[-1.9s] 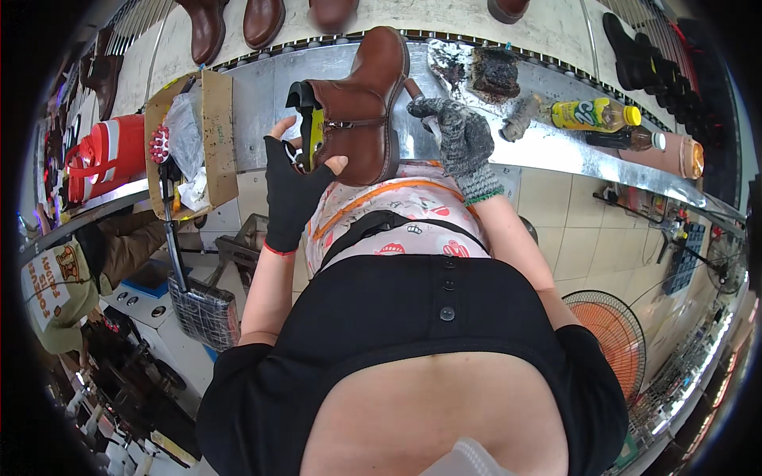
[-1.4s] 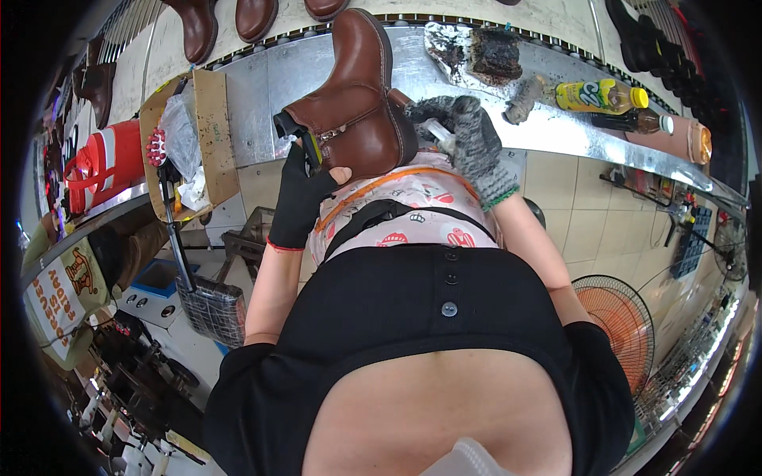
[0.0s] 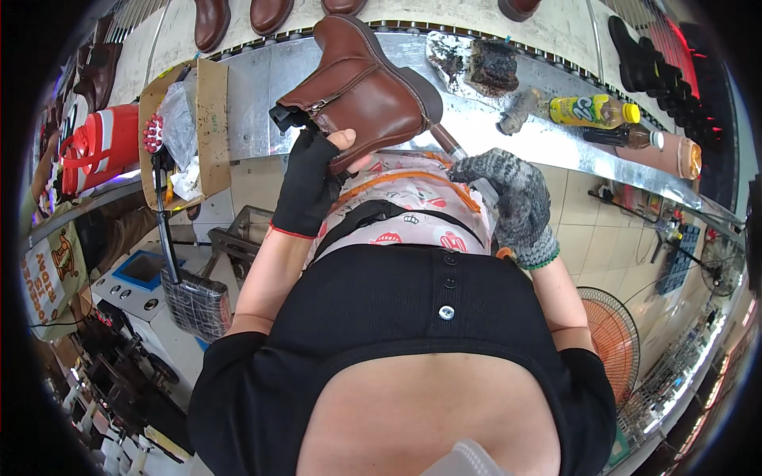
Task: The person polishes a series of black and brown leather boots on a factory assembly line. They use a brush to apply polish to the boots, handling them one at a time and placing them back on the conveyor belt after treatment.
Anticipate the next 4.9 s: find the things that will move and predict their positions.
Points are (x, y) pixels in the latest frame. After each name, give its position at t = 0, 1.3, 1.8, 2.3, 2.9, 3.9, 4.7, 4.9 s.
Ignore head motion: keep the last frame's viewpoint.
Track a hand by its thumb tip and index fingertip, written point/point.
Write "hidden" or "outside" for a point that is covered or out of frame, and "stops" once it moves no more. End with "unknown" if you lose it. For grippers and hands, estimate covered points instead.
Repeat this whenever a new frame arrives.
brown leather ankle boot: (361, 93) outside outside stops
small polish brush: (458, 155) (491, 120) (456, 101) (460, 103) (485, 117) (467, 112) stops
left hand: (347, 134)/(344, 112) outside outside (534, 220)/(524, 215) (534, 228)/(528, 221) (512, 206)/(501, 206) (506, 229)/(491, 232) (500, 303)/(486, 299)
right hand: (480, 187)/(462, 170) (467, 127)/(499, 104) (443, 117)/(457, 103) (448, 115)/(465, 102) (462, 131)/(472, 125) (450, 122)/(459, 110) (457, 120)/(462, 117) (450, 123)/(462, 113)

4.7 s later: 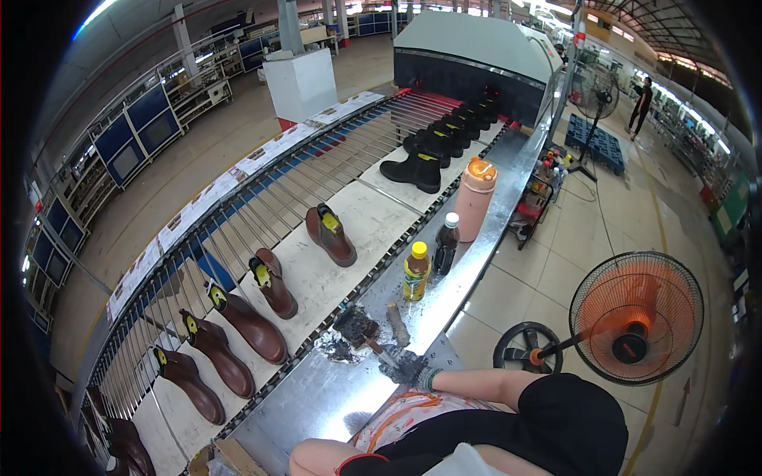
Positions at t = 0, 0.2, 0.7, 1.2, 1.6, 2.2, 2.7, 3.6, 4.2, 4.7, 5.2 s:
brown leather ankle boot: (249, 324) (249, 324) (249, 324) (249, 324) (249, 324) (249, 324) (249, 324) (249, 324) (270, 309) (280, 365) (319, 412)
small polish brush: (381, 352) (382, 353) (397, 345) (395, 345) (395, 344) (397, 346) (404, 340) (403, 344) (403, 347) (402, 343) (397, 340)
left hand: (435, 402)/(443, 405) (444, 442)/(457, 441) outside outside (268, 361)/(275, 352) (268, 365)/(275, 361) (452, 390)/(454, 374) (281, 284)/(264, 283) (271, 294)/(250, 305) (274, 349)/(265, 345) (309, 421)/(292, 414)
right hand: (383, 366)/(384, 361) (384, 370)/(383, 357) (394, 365)/(388, 352) (392, 362)/(388, 349) (394, 362)/(388, 347) (394, 365)/(390, 350) (396, 361)/(396, 346) (403, 363)/(393, 343) (397, 367)/(392, 337) (400, 359)/(389, 341) (389, 354)/(388, 340)

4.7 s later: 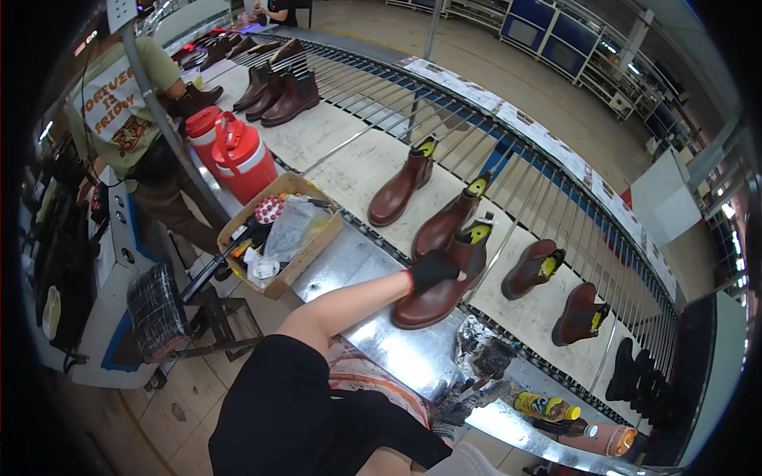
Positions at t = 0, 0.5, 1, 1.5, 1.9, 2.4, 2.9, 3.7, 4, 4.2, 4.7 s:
brown leather ankle boot: (444, 282) (396, 325) (396, 323) (396, 323) (396, 320) (420, 316) (425, 333) (423, 333) (419, 318) (416, 305) (399, 288)
small polish brush: (468, 392) (474, 390) (466, 399) (469, 395) (471, 392) (497, 384) (496, 367) (489, 360) (477, 347) (461, 335) (433, 330)
left hand: (464, 277)/(461, 262) (388, 318)/(390, 296) (310, 350)/(303, 351) (414, 244)/(427, 251) (432, 230)/(436, 272) (383, 243)/(419, 302) (381, 277)/(417, 329) (382, 280)/(418, 331) (381, 242)/(414, 303) (372, 216)/(406, 279) (359, 192)/(390, 239)
right hand: (450, 390)/(470, 380) (459, 384)/(473, 380) (457, 397)/(469, 390) (453, 403)/(477, 394) (460, 402)/(483, 394) (473, 399)/(486, 392) (484, 403)/(492, 383) (481, 398)/(489, 377) (479, 383)/(473, 361) (453, 368)/(455, 349) (441, 353)/(431, 345)

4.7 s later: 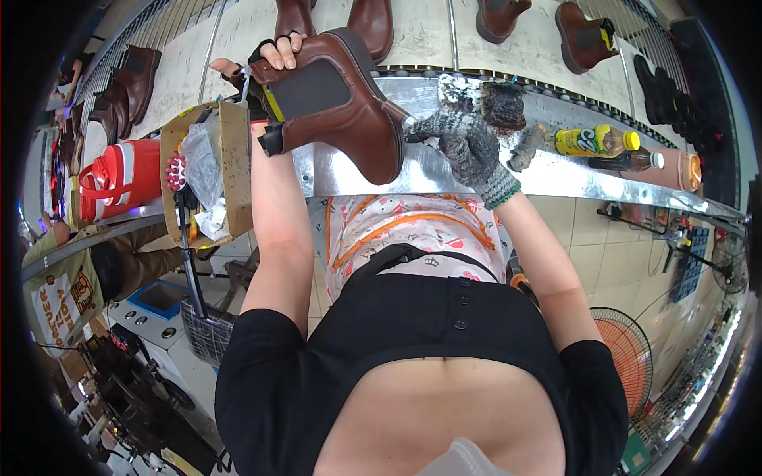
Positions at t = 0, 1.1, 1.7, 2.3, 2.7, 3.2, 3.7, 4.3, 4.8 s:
brown leather ankle boot: (335, 105) (337, 102) (338, 105) (342, 104) (350, 121) (376, 143) (385, 149) (373, 155) (380, 152)
small polish brush: (402, 118) (438, 153) (439, 153) (450, 148) (459, 136) (457, 139) (447, 147) (432, 172) (452, 188)
left hand: (207, 70)/(274, 71) (209, 70)/(254, 61) (206, 75)/(243, 61) (260, 64)/(245, 63) (301, 101)/(257, 98) (350, 163)/(306, 151) (368, 188)/(327, 168) (351, 209)/(328, 184) (375, 213)/(357, 182)
right hand: (432, 138)/(415, 136) (445, 161)/(434, 153) (448, 169)/(437, 153) (467, 145)/(451, 147) (466, 141)/(463, 133) (473, 137)/(453, 136) (460, 154)/(443, 149) (439, 177)/(428, 173) (472, 191)/(455, 188)

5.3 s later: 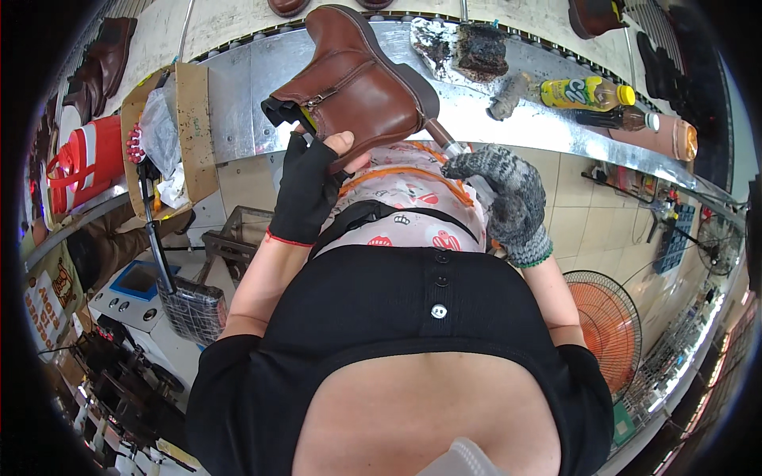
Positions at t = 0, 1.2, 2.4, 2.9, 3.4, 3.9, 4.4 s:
brown leather ankle boot: (356, 88) outside outside stops
brown leather ankle boot: (375, 4) (375, 4) outside (284, 85) (279, 91) (146, 46) (173, 2)
small polish brush: (452, 149) (473, 96) (476, 96) (486, 106) (478, 118) (501, 103) (465, 48)
left hand: (345, 138)/(332, 113) outside (344, 14)/outside (297, 39)/(304, 20) outside/(347, 14) (200, 19)/(264, 64) (223, 6)/(284, 67)
right hand: (473, 188)/(456, 167) (456, 105)/(471, 94) (454, 107)/(466, 97) (462, 119)/(479, 97) (471, 128)/(483, 103) (489, 120)/(499, 106) (476, 120)/(467, 70)

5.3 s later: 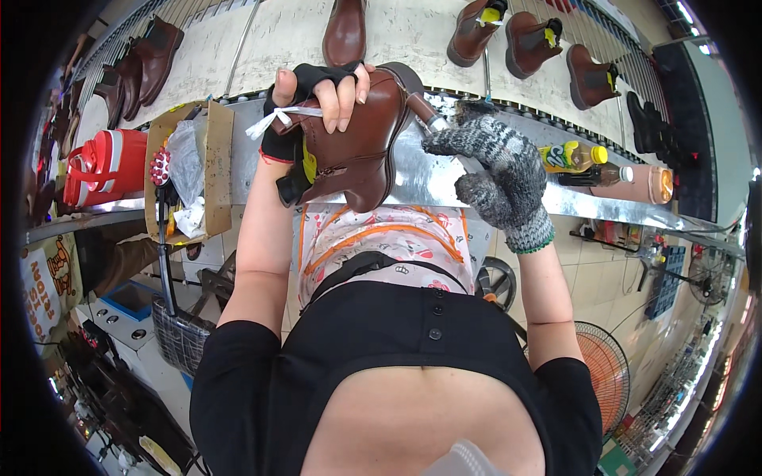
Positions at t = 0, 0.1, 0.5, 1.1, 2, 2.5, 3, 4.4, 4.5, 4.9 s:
brown leather ankle boot: (357, 134) (350, 132) (324, 127) (312, 125) (304, 129) (301, 128) (299, 128) (331, 116) stops
small polish brush: (435, 121) (424, 120) (386, 121) (374, 145) (474, 171) (406, 152) (354, 144) (421, 176) (420, 175) (432, 171)
left hand: (275, 69)/(320, 131) (264, 64)/(312, 123) (235, 64)/(275, 103) (219, 71)/(258, 95) (205, 90)/(231, 113) (205, 92)/(231, 113) (201, 92)/(232, 113) (243, 57)/(266, 52) (254, 58)/(269, 53) (257, 67)/(255, 62)
right hand: (444, 182)/(435, 144) (441, 171)/(429, 143) (405, 159)/(390, 138) (397, 163)/(380, 157) (474, 189)/(479, 171) (414, 185)/(409, 170) (364, 180)/(357, 158) (461, 163)/(422, 174) (464, 160)/(422, 172) (476, 155)/(433, 167)

